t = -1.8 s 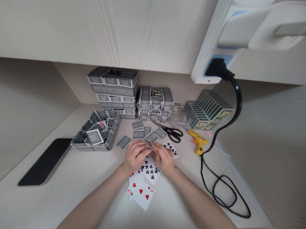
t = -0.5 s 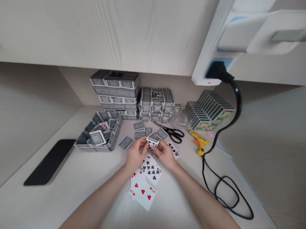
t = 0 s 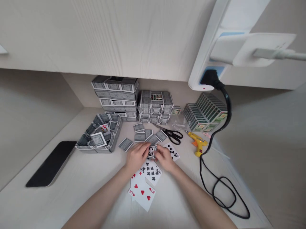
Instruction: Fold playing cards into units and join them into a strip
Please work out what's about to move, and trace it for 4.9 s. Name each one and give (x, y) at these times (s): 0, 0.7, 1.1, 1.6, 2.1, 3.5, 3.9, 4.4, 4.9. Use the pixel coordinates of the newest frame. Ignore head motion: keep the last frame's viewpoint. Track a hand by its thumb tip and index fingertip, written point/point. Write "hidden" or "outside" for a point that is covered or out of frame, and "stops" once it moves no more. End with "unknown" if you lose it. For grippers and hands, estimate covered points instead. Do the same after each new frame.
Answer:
folded card unit forming a strip: (152, 152) (151, 150) (151, 149) (150, 150) (150, 151) (154, 149) (152, 150) (160, 140) (159, 140)
folded black-suit playing card: hidden hidden hidden hidden hidden (150, 148) (148, 151) (145, 140) (145, 146)
left hand: (148, 150)/(152, 145) (148, 147)/(152, 143) (147, 146)/(153, 143) (147, 146)/(152, 143) (144, 147)/(150, 144) (148, 147)/(151, 141) (147, 145)/(150, 143) (140, 140)/(140, 138) (149, 149)/(148, 145)
right hand: (153, 152)/(152, 153) (154, 148)/(150, 147) (150, 153)/(149, 145) (151, 153)/(150, 143) (152, 153)/(150, 145) (156, 151)/(152, 142) (155, 152)/(152, 143) (163, 141)/(160, 137) (162, 141)/(159, 137)

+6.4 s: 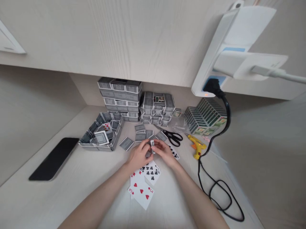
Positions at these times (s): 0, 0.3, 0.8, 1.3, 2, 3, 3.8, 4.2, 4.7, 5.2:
folded card unit forming a strip: (153, 147) (152, 147) (153, 150) (156, 146) (153, 142) (153, 146) (153, 145) (144, 138) (143, 141) (146, 141)
eight of clubs card: (152, 172) (152, 172) (152, 172) (152, 172) (152, 172) (152, 172) (152, 172) (152, 172) (150, 165) (160, 144)
left hand: (151, 154)/(151, 150) (151, 155)/(151, 150) (155, 158)/(153, 154) (150, 148)/(149, 151) (151, 150)/(149, 137) (147, 150)/(153, 140) (151, 152)/(155, 141) (146, 144)/(144, 133) (143, 147)/(146, 136) (146, 146)/(145, 135)
right hand: (153, 148)/(153, 140) (153, 150)/(152, 140) (154, 153)/(154, 144) (151, 154)/(155, 140) (160, 144)/(159, 138) (155, 148)/(158, 150) (154, 149)/(154, 151) (155, 149)/(154, 149) (149, 171)/(150, 158) (164, 141)/(164, 143)

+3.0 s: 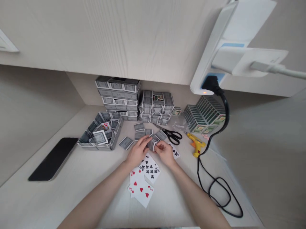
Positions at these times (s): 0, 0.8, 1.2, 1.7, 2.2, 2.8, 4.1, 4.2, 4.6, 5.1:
folded card unit forming a strip: (152, 144) (152, 144) (144, 137) (142, 140) (145, 140) (140, 134) (147, 143) (147, 144) (149, 146) (149, 147)
eight of clubs card: (151, 170) (151, 170) (151, 170) (149, 164) (159, 143) (165, 140) (158, 145) (159, 145) stops
left hand: (146, 148)/(153, 139) (150, 150)/(154, 140) (145, 143)/(143, 132) (142, 146)/(145, 135) (146, 145)/(144, 134) (140, 141)/(137, 131) (143, 149)/(149, 138) (144, 150)/(150, 139) (147, 153)/(152, 141) (149, 154)/(151, 141)
right hand: (154, 146)/(157, 149) (154, 148)/(153, 150) (154, 148)/(154, 147) (148, 170)/(150, 156) (163, 140)/(163, 142) (170, 135)/(166, 139) (162, 141)/(159, 141) (162, 141)/(159, 141) (160, 142)/(158, 142) (159, 142)/(156, 140)

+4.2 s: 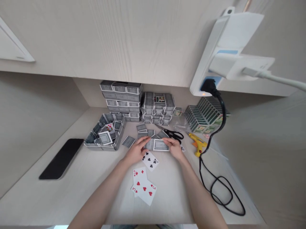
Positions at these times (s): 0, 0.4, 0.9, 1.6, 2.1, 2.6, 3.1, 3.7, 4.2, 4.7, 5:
folded card unit forming a strip: (149, 144) (151, 146) (151, 147) (143, 136) (141, 134) (142, 135) (145, 138) (150, 144) (151, 147) (153, 149) (154, 149)
eight of clubs card: (161, 145) (161, 146) (160, 147) (148, 134) (145, 131) (147, 132) (151, 137) (156, 143) (157, 146) (157, 149) hidden
folded gray card square: (156, 137) (156, 137) (156, 137) (157, 141) (156, 138) (157, 137) (158, 139) (164, 143) (165, 144) (162, 147) (162, 146)
left hand: (146, 149)/(152, 139) (149, 152)/(154, 141) (151, 153)/(154, 141) (142, 142)/(141, 132) (141, 141)/(138, 131) (141, 141)/(139, 131) (145, 145)/(145, 134) (149, 151)/(150, 140) (150, 154)/(151, 142) (152, 156)/(153, 144) (154, 157)/(154, 144)
right hand: (164, 141)/(161, 140) (162, 142)/(160, 142) (161, 141)/(158, 140) (156, 147)/(159, 135) (157, 145)/(160, 135) (158, 144)/(161, 134) (158, 144)/(161, 133) (162, 141)/(162, 135) (163, 140)/(162, 137) (160, 143)/(158, 138) (160, 143)/(157, 139)

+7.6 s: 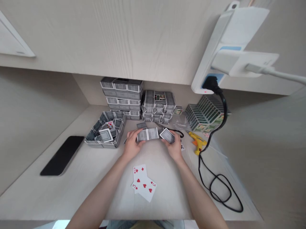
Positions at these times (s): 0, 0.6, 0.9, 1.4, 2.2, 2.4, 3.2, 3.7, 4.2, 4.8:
folded card unit forming a strip: (147, 134) (148, 136) (149, 139) (152, 142) (153, 145) (153, 146) (152, 142) (146, 134) (145, 134) (148, 142)
five of clubs card: (167, 135) (163, 138) (162, 141) (161, 143) (163, 146) (163, 146) (161, 143) (153, 132) (152, 133) (156, 142)
folded gray card square: (153, 133) (151, 135) (151, 139) (153, 142) (154, 145) (154, 146) (151, 142) (144, 135) (144, 134) (149, 142)
folded gray card square: (161, 132) (161, 132) (161, 132) (161, 132) (161, 132) (161, 132) (161, 132) (161, 139) (163, 142) (163, 143)
left hand: (144, 140)/(143, 130) (144, 144)/(146, 132) (146, 145)/(146, 133) (147, 147)/(148, 135) (150, 153)/(150, 139) (149, 154)/(149, 141) (148, 149)/(148, 137) (142, 141)/(140, 131) (142, 141)/(140, 131) (146, 148)/(146, 136)
right hand: (164, 139)/(170, 131) (160, 143)/(164, 133) (158, 145)/(161, 135) (157, 150)/(159, 137) (158, 153)/(158, 140) (158, 153)/(157, 141) (157, 150)/(159, 135) (159, 143)/(160, 135) (156, 147)/(162, 136) (156, 148)/(159, 136)

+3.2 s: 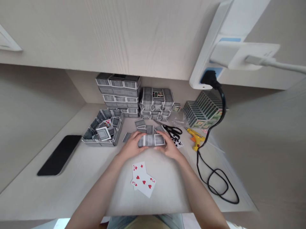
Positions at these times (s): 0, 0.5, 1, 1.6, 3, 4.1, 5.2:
folded card unit forming a strip: (150, 140) (144, 132) (144, 132) (147, 139) (150, 142) stops
five of clubs card: (159, 140) (151, 130) (150, 130) (155, 139) hidden hidden hidden
folded gray card square: (150, 140) (143, 133) (142, 132) (147, 139) (150, 142) (150, 143) hidden
folded gray card square: (159, 129) (160, 136) (161, 139) (161, 140) (159, 142) (160, 143) hidden
left hand: (147, 147)/(147, 135) (141, 139)/(138, 129) (140, 139)/(139, 129) (144, 145)/(145, 134) (148, 150)/(149, 136) (144, 143)/(144, 135) (145, 143)/(147, 141)
right hand: (156, 147)/(157, 132) (158, 141)/(159, 132) (154, 145)/(160, 133) (155, 146)/(157, 134) (153, 149)/(154, 137) (154, 152)/(157, 133) (158, 142)/(156, 140)

